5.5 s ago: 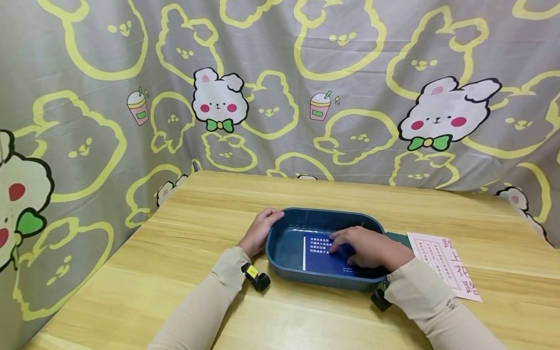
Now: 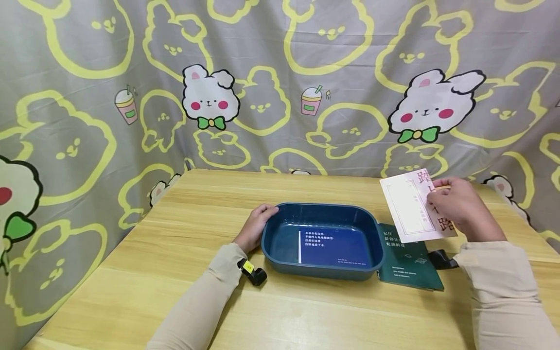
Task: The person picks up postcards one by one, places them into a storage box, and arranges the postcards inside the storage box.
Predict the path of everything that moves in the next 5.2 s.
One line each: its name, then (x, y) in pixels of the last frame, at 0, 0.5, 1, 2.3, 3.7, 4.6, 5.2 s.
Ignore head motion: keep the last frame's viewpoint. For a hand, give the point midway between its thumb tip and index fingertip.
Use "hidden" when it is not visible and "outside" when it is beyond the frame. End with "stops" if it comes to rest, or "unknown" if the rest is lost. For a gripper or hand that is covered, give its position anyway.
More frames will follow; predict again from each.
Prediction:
pink postcard with red characters: (417, 205) (411, 204) (403, 204) (379, 202) (339, 223) (332, 239) (332, 241)
right hand: (436, 190) (427, 187) (418, 187) (393, 186) (347, 204) (333, 226) (332, 229)

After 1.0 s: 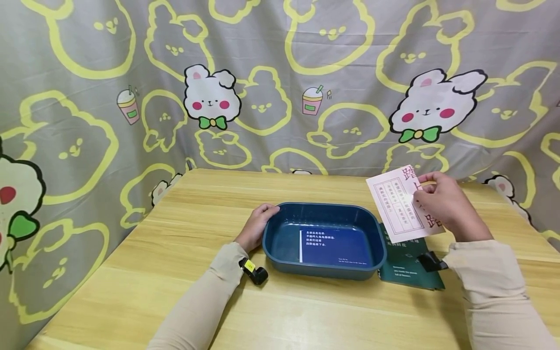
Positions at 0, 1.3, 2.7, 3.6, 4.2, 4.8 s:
pink postcard with red characters: (404, 203) (380, 202) (340, 222) (333, 239) (333, 241) (332, 244)
right hand: (419, 187) (394, 185) (348, 204) (334, 226) (333, 228) (328, 247)

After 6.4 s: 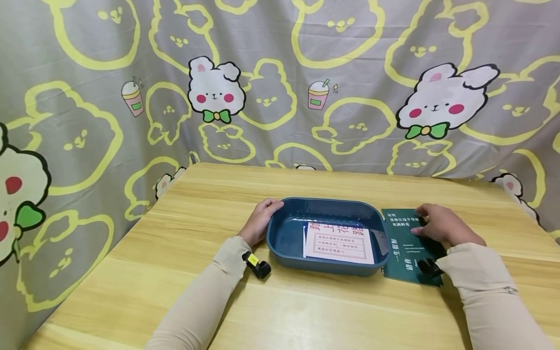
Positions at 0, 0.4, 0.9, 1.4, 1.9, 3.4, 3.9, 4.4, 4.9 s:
green postcard with planet drawing: (409, 233) (411, 231) (419, 214) (419, 205) (416, 201) (414, 183) (413, 179) (408, 176) (401, 178)
right hand: (419, 225) (425, 230) (440, 207) (442, 202) (438, 198) (438, 180) (437, 176) (430, 173) (422, 173)

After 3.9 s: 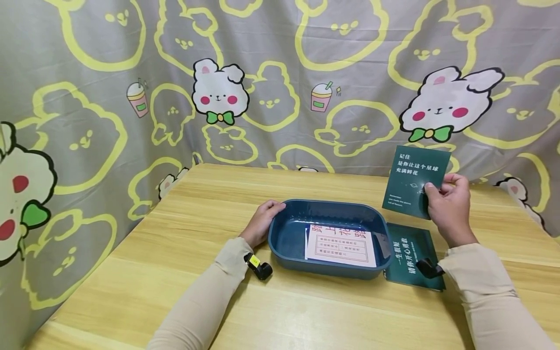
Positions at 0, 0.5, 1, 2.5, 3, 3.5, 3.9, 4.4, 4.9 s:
green postcard with planet drawing: (416, 182) (410, 178) (403, 180) (371, 193) (360, 200) (352, 209) (345, 220) (343, 235) (343, 239)
right hand: (440, 179) (433, 175) (425, 176) (392, 186) (380, 191) (366, 198) (355, 205) (346, 218) (342, 224)

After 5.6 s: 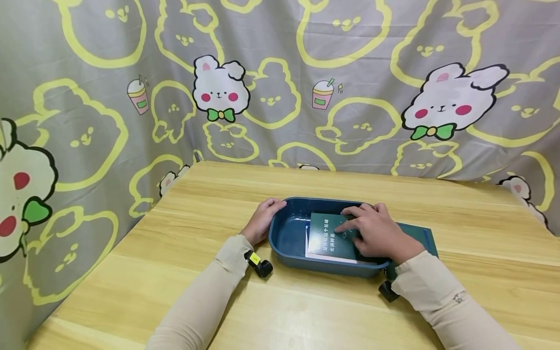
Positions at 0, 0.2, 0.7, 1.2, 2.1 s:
green postcard with large white text: (419, 239) (419, 239) (419, 239) (419, 239) (415, 253)
right hand: (346, 234) (347, 236) (345, 237) (347, 230) (418, 239)

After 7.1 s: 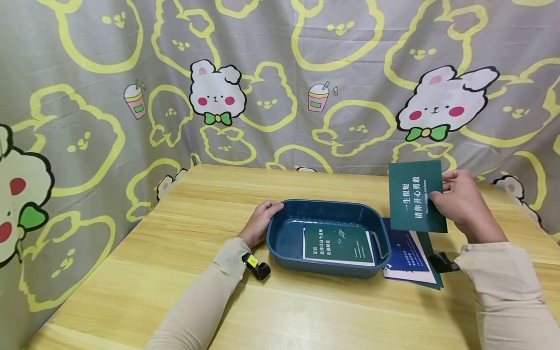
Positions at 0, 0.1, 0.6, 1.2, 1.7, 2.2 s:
green postcard with large white text: (417, 196) (416, 196) (406, 196) (389, 198) (376, 198) (365, 200)
right hand: (440, 186) (439, 185) (429, 183) (410, 186) (398, 184) (382, 184)

